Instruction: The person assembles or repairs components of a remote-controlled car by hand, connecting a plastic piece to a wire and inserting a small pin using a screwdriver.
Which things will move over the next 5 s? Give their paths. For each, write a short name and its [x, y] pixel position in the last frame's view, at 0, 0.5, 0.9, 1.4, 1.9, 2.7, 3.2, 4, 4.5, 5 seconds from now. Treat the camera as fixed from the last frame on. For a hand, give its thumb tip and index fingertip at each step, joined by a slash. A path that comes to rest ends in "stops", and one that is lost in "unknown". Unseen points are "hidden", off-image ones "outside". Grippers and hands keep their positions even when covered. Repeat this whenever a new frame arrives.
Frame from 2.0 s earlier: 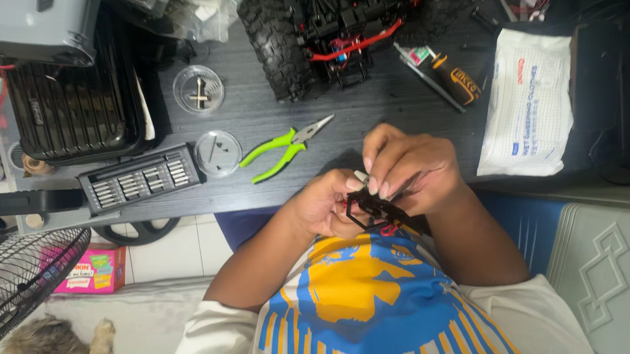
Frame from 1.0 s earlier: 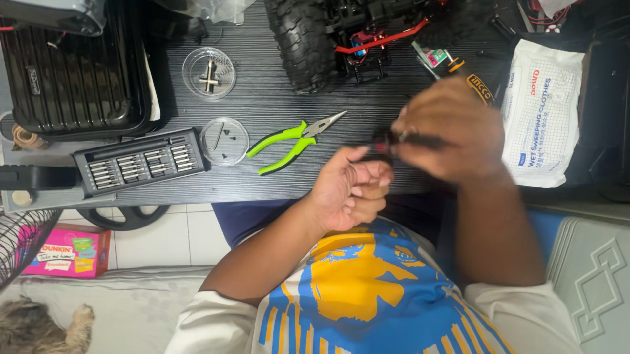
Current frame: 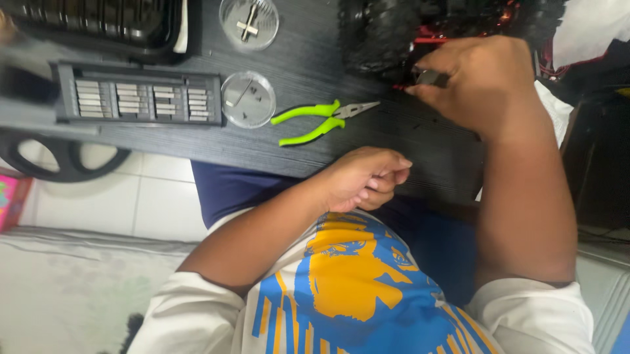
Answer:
black plastic RC bumper with red shackles: [421, 77] [431, 72] [434, 100] [415, 133] [422, 119] [435, 106] [431, 103] stops
perforated silver metal skid plate: hidden hidden hidden hidden [452, 109] [464, 97] [462, 96] [457, 98] stops
left hand: [404, 161]/[393, 179] [411, 162]/[398, 177] [399, 146]/[387, 125] [406, 151]/[400, 126] [416, 153]/[409, 129] [421, 134]/[420, 116] [420, 129]/[417, 111] [414, 123]/[412, 108] stops
right hand: [417, 90]/[427, 66] [421, 84]/[436, 53] [439, 111]/[443, 90] [435, 126]/[444, 114] [425, 134]/[428, 127] [432, 120]/[439, 111] [431, 118]/[436, 106] [430, 116]/[436, 102] stops

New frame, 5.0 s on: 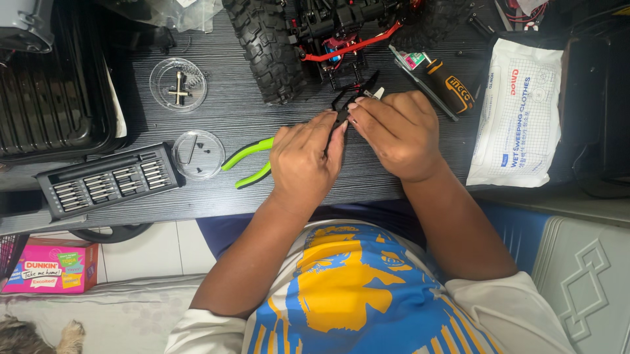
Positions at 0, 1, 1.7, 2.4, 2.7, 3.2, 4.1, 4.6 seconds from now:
black plastic RC bumper with red shackles: [348, 102] [369, 116] [361, 116] [364, 111] [364, 121] [367, 123] [337, 149] [344, 151]
perforated silver metal skid plate: [374, 95] [390, 120] [392, 110] [408, 111] [401, 127] [386, 133] [381, 138] [360, 162]
left hand: [341, 127]/[334, 114] [349, 149]/[348, 132] [348, 138]/[343, 125] [340, 144]/[337, 132] [346, 156]/[338, 147] [349, 159]/[341, 149] [336, 141]/[340, 139] [340, 136]/[345, 136]
right hand: [350, 117]/[353, 107] [370, 139]/[368, 130] [370, 132]/[373, 121] [387, 126]/[397, 120] [419, 134]/[413, 123] [389, 138]/[435, 74] [377, 148]/[388, 103] [362, 151]/[358, 133]

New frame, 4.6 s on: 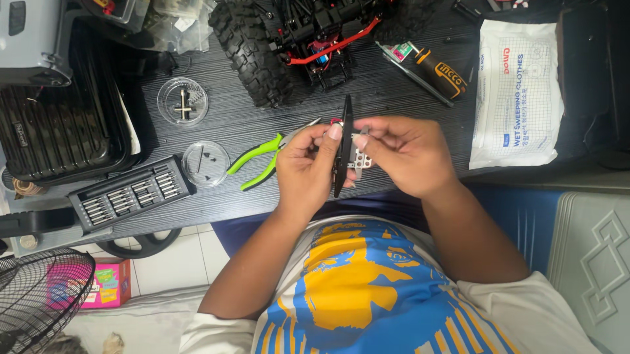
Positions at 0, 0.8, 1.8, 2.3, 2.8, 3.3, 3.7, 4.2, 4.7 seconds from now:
black plastic RC bumper with red shackles: [343, 145] [342, 143] [351, 133] [352, 128] stops
left hand: [336, 131]/[342, 130] [336, 133]/[340, 131] [356, 161]/[352, 129] [346, 157]/[346, 127] stops
right hand: [362, 143]/[357, 126] [350, 134]/[336, 136] [362, 124]/[352, 125] [375, 128]/[352, 113] stops

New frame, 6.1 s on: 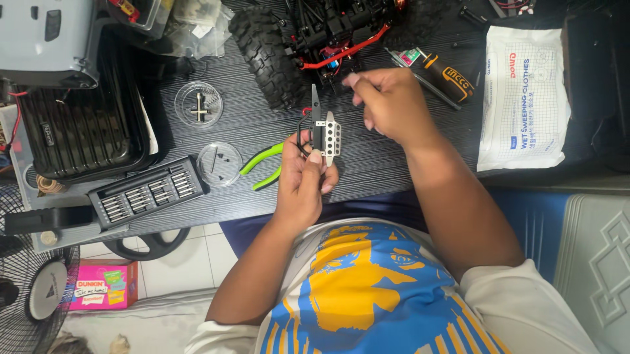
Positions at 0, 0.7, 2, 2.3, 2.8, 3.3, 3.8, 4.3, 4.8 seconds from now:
black plastic RC bumper with red shackles: [313, 128] [323, 128] [322, 126] [323, 127] [324, 129] [325, 128] [328, 135] [326, 130] [331, 135]
perforated silver metal skid plate: [330, 138] [340, 140] [339, 138] [340, 139] [341, 139] [342, 140] [348, 141] [342, 140] [346, 145]
small black plastic mounting bracket: hidden [399, 116] [391, 88] [400, 91] [415, 96] [381, 124] [330, 140] [378, 111] [381, 157]
right hand: [356, 81]/[348, 91] [408, 103]/[393, 105] [388, 100]/[403, 92] [390, 124]/[408, 123] [392, 113]/[407, 71] [364, 155]/[384, 104] [317, 169]/[327, 119] [350, 139]/[381, 93] [364, 179]/[377, 145]

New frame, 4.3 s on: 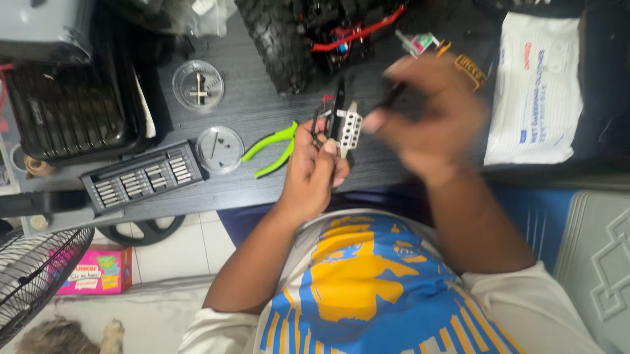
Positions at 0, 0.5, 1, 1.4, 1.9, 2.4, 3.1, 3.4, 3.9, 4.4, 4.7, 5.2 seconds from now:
black plastic RC bumper with red shackles: [333, 118] [338, 123] [336, 118] [338, 117] [323, 113] [324, 114] [328, 115] [329, 114] [331, 116] [333, 115] [333, 116] [351, 107]
perforated silver metal skid plate: [349, 129] [352, 134] [351, 132] [353, 132] [337, 126] [338, 125] [344, 127] [346, 128] [346, 127] [348, 129] [349, 129] [372, 112]
small black plastic mounting bracket: [390, 98] [390, 146] [383, 144] stops
tiny black screw: hidden hidden hidden hidden hidden hidden hidden hidden hidden [394, 130] [390, 134] [385, 139]
left hand: [333, 143]/[333, 124] [334, 149]/[336, 125] [333, 146]/[334, 125] [335, 148]/[335, 127] [322, 141]/[324, 122] [325, 140]/[326, 126] [328, 143]/[328, 125] [329, 142]/[329, 125] [330, 143]/[331, 125] [332, 143]/[332, 125] [331, 144]/[332, 126] [359, 131]/[355, 111]
right hand: [361, 127]/[397, 78] [370, 170]/[385, 135] [402, 139]/[413, 110] [392, 119]/[394, 108] [412, 107]/[415, 102] [374, 124]/[376, 118] [370, 125]/[370, 122] [369, 117]/[370, 117] [410, 135]/[407, 130] [399, 136]/[397, 125] [397, 142]/[397, 125] [394, 144]/[393, 125]

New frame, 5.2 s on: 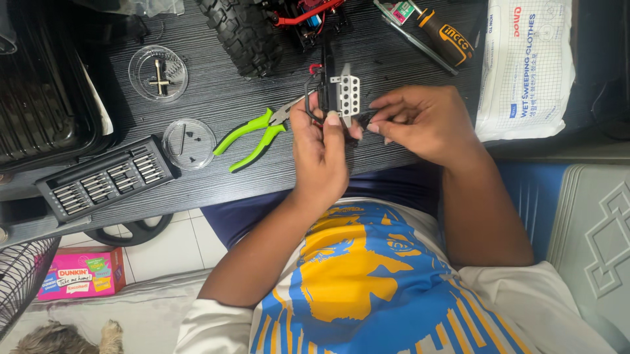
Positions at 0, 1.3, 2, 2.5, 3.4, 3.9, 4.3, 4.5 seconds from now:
tiny black screw: [366, 122] [352, 124] hidden hidden [360, 107] hidden hidden hidden
right hand: [376, 127]/[374, 106] [363, 132]/[356, 118] [365, 128]/[364, 101] [365, 128]/[360, 102] [375, 112]/[372, 107] [373, 114]/[370, 111] [368, 140]/[361, 128] [391, 132]/[389, 120]

